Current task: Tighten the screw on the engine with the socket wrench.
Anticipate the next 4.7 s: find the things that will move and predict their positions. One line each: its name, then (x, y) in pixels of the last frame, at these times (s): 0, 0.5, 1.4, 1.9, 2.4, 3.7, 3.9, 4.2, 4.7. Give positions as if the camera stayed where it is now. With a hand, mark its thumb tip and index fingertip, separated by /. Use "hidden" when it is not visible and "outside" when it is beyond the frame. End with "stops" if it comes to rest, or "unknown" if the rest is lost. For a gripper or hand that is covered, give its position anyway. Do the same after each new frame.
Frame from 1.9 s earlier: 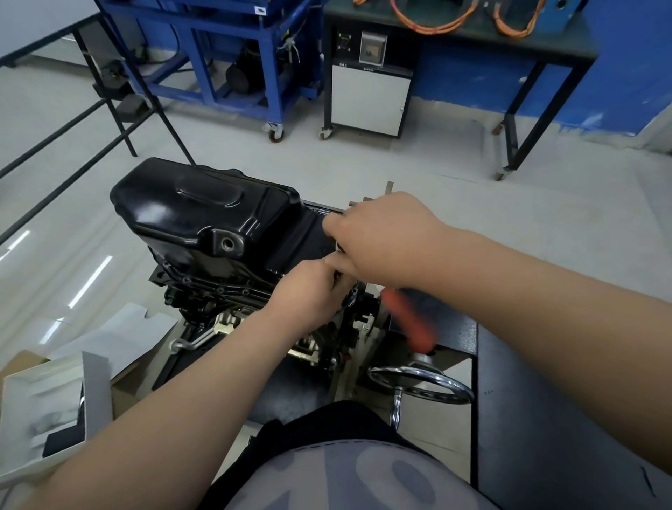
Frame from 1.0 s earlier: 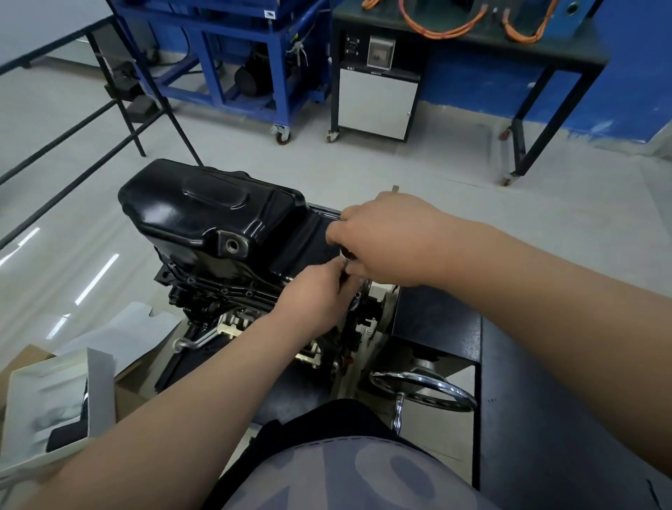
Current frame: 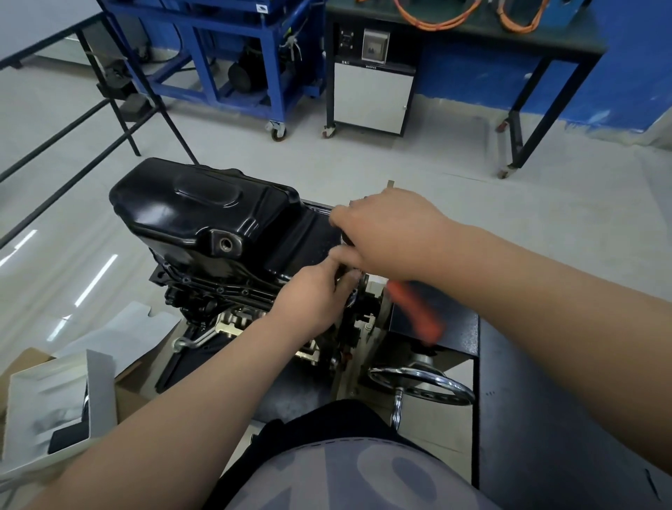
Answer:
red-handled ratchet socket wrench: (393, 288) (344, 243) (401, 279) (349, 318) (350, 314) (390, 291) (347, 255) (360, 305) (341, 300)
left hand: (349, 273)/(342, 280) (351, 267)/(346, 283) (351, 269)/(342, 287) (335, 284)/(333, 297) (339, 278)/(334, 293) (355, 271)/(333, 275) (350, 272)/(321, 281) (348, 267)/(330, 280) (345, 265)/(337, 280)
right hand: (326, 244)/(337, 224) (324, 249)/(354, 239) (333, 251)/(364, 248) (317, 266)/(366, 262) (316, 259)/(365, 256) (326, 248)/(364, 248) (323, 260)/(353, 251) (321, 244)/(363, 249) (320, 242)/(363, 248)

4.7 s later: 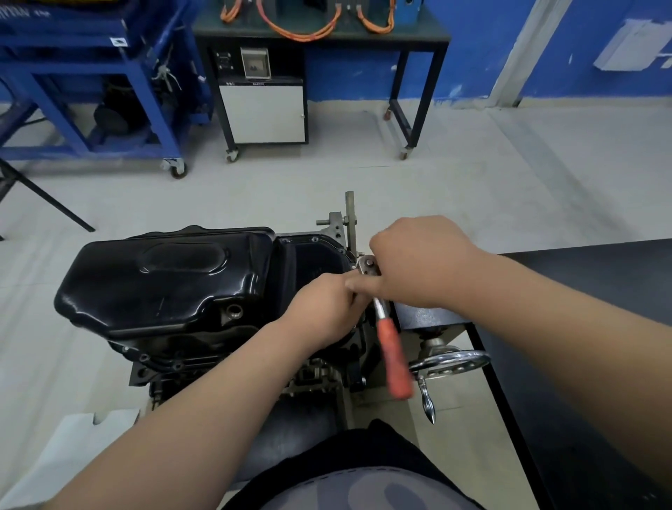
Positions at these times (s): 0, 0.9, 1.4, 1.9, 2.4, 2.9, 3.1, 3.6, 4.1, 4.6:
red-handled ratchet socket wrench: (384, 322) (375, 327) (397, 321) (407, 315) (375, 279) (388, 256) (409, 325) (375, 337) (375, 272) (381, 274)
left hand: (366, 286)/(365, 304) (361, 289)/(359, 307) (365, 290)/(366, 311) (367, 287)/(370, 309) (374, 294)/(360, 313) (376, 294)/(361, 308) (374, 295)/(373, 308) (367, 300)/(365, 315) (373, 290)/(376, 312) (380, 292)/(367, 304)
right hand: (348, 274)/(394, 265) (347, 274)/(394, 273) (349, 272)/(392, 269) (351, 273)/(389, 271) (358, 290)/(372, 279) (375, 277)/(370, 258) (351, 276)/(385, 274) (350, 277)/(400, 281) (349, 271)/(388, 271) (375, 277)/(378, 265)

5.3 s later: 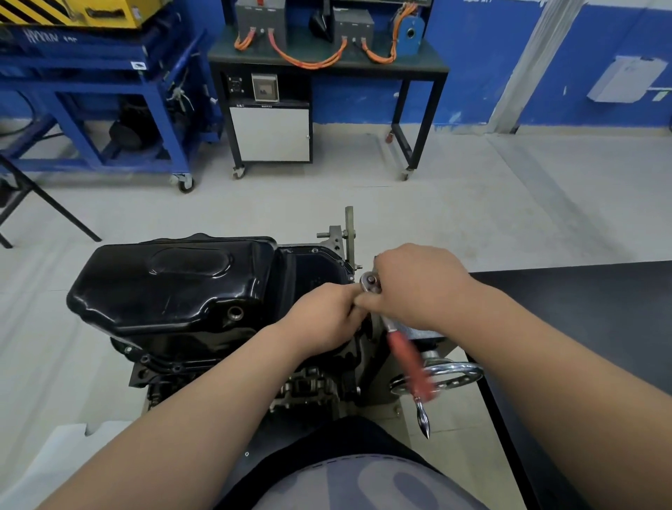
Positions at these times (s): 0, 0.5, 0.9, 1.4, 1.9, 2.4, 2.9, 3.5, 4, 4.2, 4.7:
red-handled ratchet socket wrench: (394, 332) (408, 328) (362, 330) (418, 318) (405, 318) (408, 309) (368, 279) (369, 248) (364, 250) (398, 265) (406, 278)
left hand: (364, 301)/(355, 314) (363, 303)/(352, 319) (350, 302)/(352, 320) (363, 300)/(354, 314) (355, 304)/(346, 327) (358, 298)/(356, 318) (372, 292)/(361, 313) (366, 289)/(357, 308) (367, 291)/(355, 311) (365, 300)/(353, 317) (365, 311)/(370, 318)
right hand: (358, 285)/(389, 287) (355, 285)/(384, 287) (347, 278)/(390, 281) (362, 286)/(388, 287) (351, 285)/(380, 284) (356, 284)/(383, 280) (367, 280)/(375, 276) (363, 274)/(357, 276) (364, 276)/(354, 274) (366, 281)/(373, 276) (358, 290)/(379, 285)

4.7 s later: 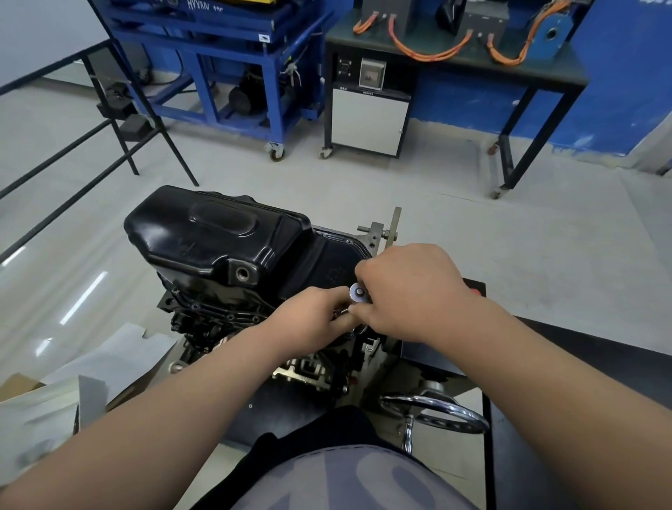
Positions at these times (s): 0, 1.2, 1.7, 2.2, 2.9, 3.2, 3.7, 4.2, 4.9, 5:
red-handled ratchet socket wrench: (410, 293) (421, 242) (310, 204) (362, 202) (437, 195) (435, 202) (443, 218) (440, 222) (387, 206) (387, 208)
handful of small metal screws: hidden (329, 258) (297, 215) (326, 233) (354, 249) (356, 252) (352, 257) (362, 254) (351, 239) (354, 240)
left hand: (359, 313)/(360, 322) (347, 237)/(357, 235) (301, 184)/(311, 193) (330, 182)/(320, 192) (367, 226)/(367, 233) (372, 230)/(368, 234) (375, 232)/(366, 241) (381, 236)/(379, 236) (368, 253)/(364, 253) (370, 255)/(366, 255)
right hand: (352, 289)/(375, 291) (368, 225)/(365, 221) (289, 193)/(292, 193) (316, 184)/(324, 182) (419, 170)/(423, 172) (419, 177)/(423, 179) (401, 191)/(407, 192) (401, 191)/(402, 184) (387, 174)/(382, 175) (389, 176)/(382, 177)

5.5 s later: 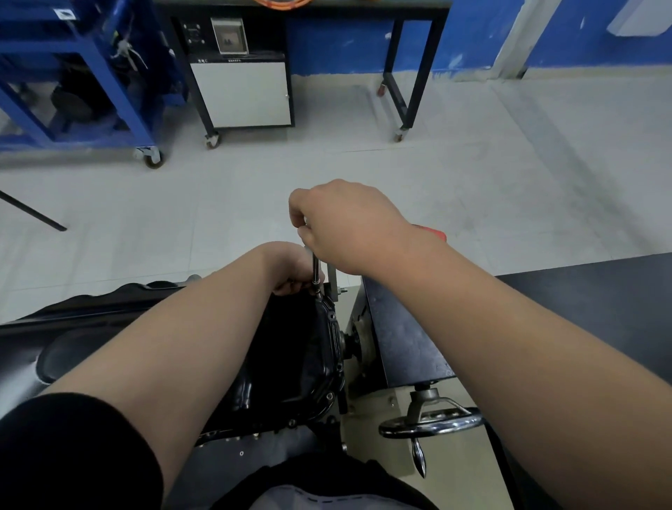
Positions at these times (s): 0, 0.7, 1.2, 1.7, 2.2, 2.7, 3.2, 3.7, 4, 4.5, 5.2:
red-handled ratchet socket wrench: (352, 231) (329, 253) (325, 264) (327, 262) (322, 267) (317, 274) (309, 274) (373, 269) (318, 240) (325, 235) (329, 286)
handful of small metal screws: hidden hidden hidden hidden hidden hidden (222, 227) (294, 253) (298, 266) hidden hidden
left hand: (310, 288)/(310, 290) (313, 291)/(312, 288) (311, 288)/(307, 293) (322, 293)/(311, 291) (325, 292)/(317, 276) (326, 291)/(319, 289) (254, 230)/(252, 222) (325, 248)/(321, 267) (322, 259)/(313, 276) (330, 250)/(314, 267) (307, 255)/(310, 261)
right hand: (309, 217)/(296, 216) (314, 235)/(310, 232) (318, 242)/(300, 238) (310, 233)/(312, 228) (307, 238)/(310, 230) (314, 242)/(308, 235) (305, 234)/(289, 222) (310, 247)/(327, 228) (309, 236)/(320, 234) (318, 232)/(335, 230) (298, 231)/(337, 240)

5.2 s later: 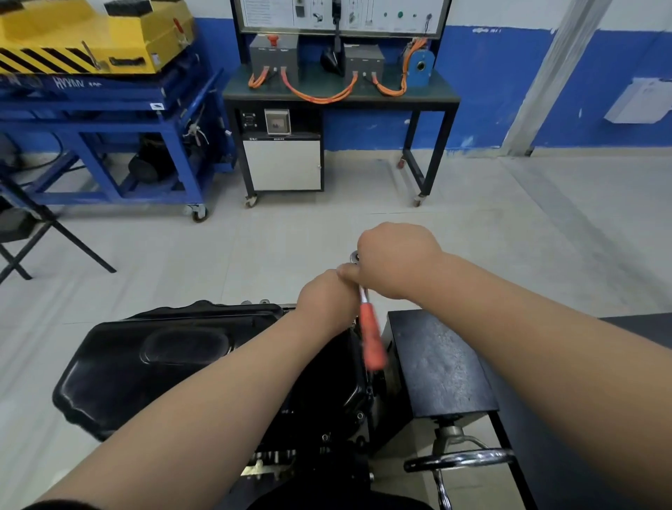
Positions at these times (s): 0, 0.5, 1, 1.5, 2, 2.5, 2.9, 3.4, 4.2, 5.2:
red-handled ratchet socket wrench: (365, 306) (383, 307) (402, 300) (404, 297) (397, 304) (357, 269) (382, 307) (367, 266) (356, 271) (372, 304)
left hand: (347, 282)/(349, 288) (343, 286)/(346, 282) (347, 280)/(347, 281) (346, 283)/(349, 282) (356, 279)/(352, 284) (352, 285)/(350, 294) (352, 283)/(351, 295) (358, 280)/(355, 284) (348, 285)/(347, 297) (360, 279)/(355, 286)
right hand: (346, 258)/(376, 264) (355, 260)/(359, 241) (356, 260)/(355, 245) (363, 261)/(357, 243) (357, 258)/(361, 241) (346, 266)/(344, 247) (349, 261)/(379, 268) (361, 264)/(381, 265) (353, 269)/(372, 272) (351, 257)/(385, 268)

